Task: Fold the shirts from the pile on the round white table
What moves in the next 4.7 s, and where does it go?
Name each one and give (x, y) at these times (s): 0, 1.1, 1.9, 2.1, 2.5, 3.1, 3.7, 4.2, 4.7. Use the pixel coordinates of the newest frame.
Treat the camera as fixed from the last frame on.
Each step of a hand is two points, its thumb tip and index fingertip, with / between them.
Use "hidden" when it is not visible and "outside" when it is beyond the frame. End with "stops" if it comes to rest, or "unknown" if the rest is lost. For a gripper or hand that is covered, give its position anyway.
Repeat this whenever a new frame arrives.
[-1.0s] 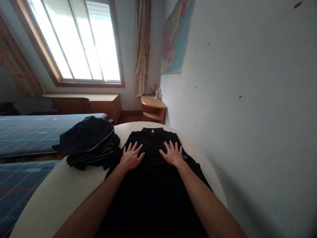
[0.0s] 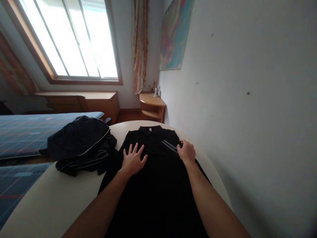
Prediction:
black polo shirt with grey stripes: (155, 180) (153, 182) (151, 182) (151, 182) (152, 179) (151, 187) (145, 178) (142, 177) (142, 178)
right hand: (180, 144)/(180, 141) (181, 147)/(180, 142) (172, 160)/(169, 155) (168, 153)/(167, 150) (172, 160)/(173, 154) (168, 163)/(164, 160) (163, 146)/(157, 146) (162, 146)/(160, 145) (158, 147)/(156, 146)

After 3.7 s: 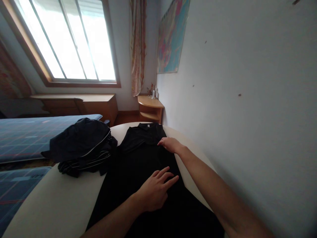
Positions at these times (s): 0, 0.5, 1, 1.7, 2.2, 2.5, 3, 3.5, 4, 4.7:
black polo shirt with grey stripes: (147, 177) (144, 176) (144, 177) (143, 185) (143, 190) (144, 190) (144, 189) (144, 186) (143, 187) (146, 189)
left hand: (163, 195)/(179, 178) (168, 201)/(174, 194) (175, 234)/(178, 218) outside outside outside outside unknown
right hand: (163, 146)/(158, 146) (162, 146)/(160, 145) (158, 147)/(156, 146) (165, 152)/(158, 146) (169, 158)/(167, 151) (170, 156)/(168, 151) (172, 157)/(176, 159) (174, 156)/(176, 159) (163, 165)/(160, 156) (162, 162)/(159, 162)

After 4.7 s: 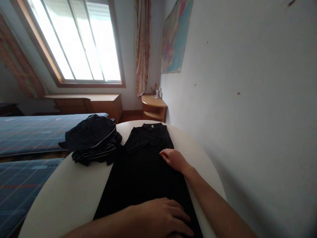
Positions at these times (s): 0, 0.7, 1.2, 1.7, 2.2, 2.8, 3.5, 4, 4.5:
black polo shirt with grey stripes: (147, 177) (146, 170) (147, 168) (147, 167) (148, 169) (151, 173) (160, 172) (160, 170) (163, 167)
left hand: outside/(192, 234) (173, 220)/(185, 195) (177, 215)/(185, 208) (180, 219)/(187, 204) (177, 216)/(184, 207) (184, 227)/(197, 217) (133, 149)/(134, 145) (133, 151)/(133, 147) (135, 153)/(137, 150)
right hand: (162, 155)/(159, 155) (160, 147)/(155, 145) (161, 138)/(161, 135) (156, 135)/(161, 129) (160, 131)/(166, 129) (161, 143)/(169, 138) (169, 139)/(177, 135) (144, 136)/(146, 135) (142, 137)/(141, 134)

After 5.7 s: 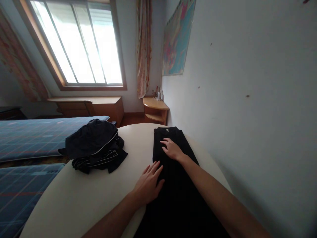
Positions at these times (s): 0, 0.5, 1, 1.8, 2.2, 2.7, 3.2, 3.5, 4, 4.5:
black polo shirt with grey stripes: (177, 180) (174, 181) (169, 178) (170, 180) (172, 180) (172, 180) (173, 181) (172, 181) (174, 182) (175, 184)
left hand: (163, 181)/(164, 166) (158, 176)/(157, 163) (145, 207)/(151, 194) (159, 236)/outside (169, 236)/outside (174, 237)/(175, 236) outside/(180, 237) outside/(186, 221) outside outside
right hand: (162, 147)/(160, 142) (160, 149)/(160, 143) (159, 149)/(160, 149) (165, 152)/(159, 147) (166, 147)/(161, 146) (164, 148)/(165, 149) (165, 147)/(166, 149) (168, 146)/(167, 147) (174, 149)/(170, 148) (174, 150)/(171, 151)

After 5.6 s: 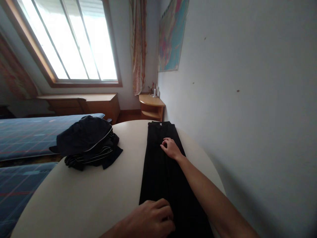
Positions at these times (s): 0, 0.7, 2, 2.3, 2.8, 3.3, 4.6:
black polo shirt with grey stripes: (168, 175) (169, 175) (161, 171) (160, 168) (160, 169) (162, 171) (157, 176)
left hand: (172, 233)/(173, 228) (176, 234)/(176, 222) (151, 191)/(158, 170) (151, 192)/(158, 169) (151, 192)/(158, 170) (152, 192)/(159, 170) (147, 176)/(152, 162)
right hand: (161, 145)/(163, 146) (163, 144)/(163, 143) (143, 132)/(146, 131) (141, 130)/(143, 131) (147, 131)/(147, 128) (146, 142)/(144, 138) (160, 157)/(162, 147)

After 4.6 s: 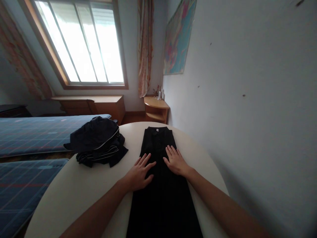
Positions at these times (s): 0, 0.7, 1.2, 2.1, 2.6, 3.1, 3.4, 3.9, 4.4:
black polo shirt with grey stripes: (160, 177) (157, 173) (157, 172) (156, 173) (156, 172) (155, 174) (154, 177) (153, 172) (154, 172)
left hand: (151, 177)/(156, 163) (148, 164)/(153, 156) (150, 165)/(156, 162) (151, 168)/(157, 164) (157, 178)/(160, 163) (144, 207)/(149, 191) outside/(158, 203) (147, 223)/(157, 192) outside/(149, 227)
right hand: (164, 158)/(166, 149) (157, 152)/(156, 147) (157, 154)/(154, 150) (156, 154)/(152, 149) (157, 158)/(155, 151) (155, 188)/(154, 169) (158, 212)/(155, 183) (156, 198)/(153, 175) (161, 221)/(161, 209)

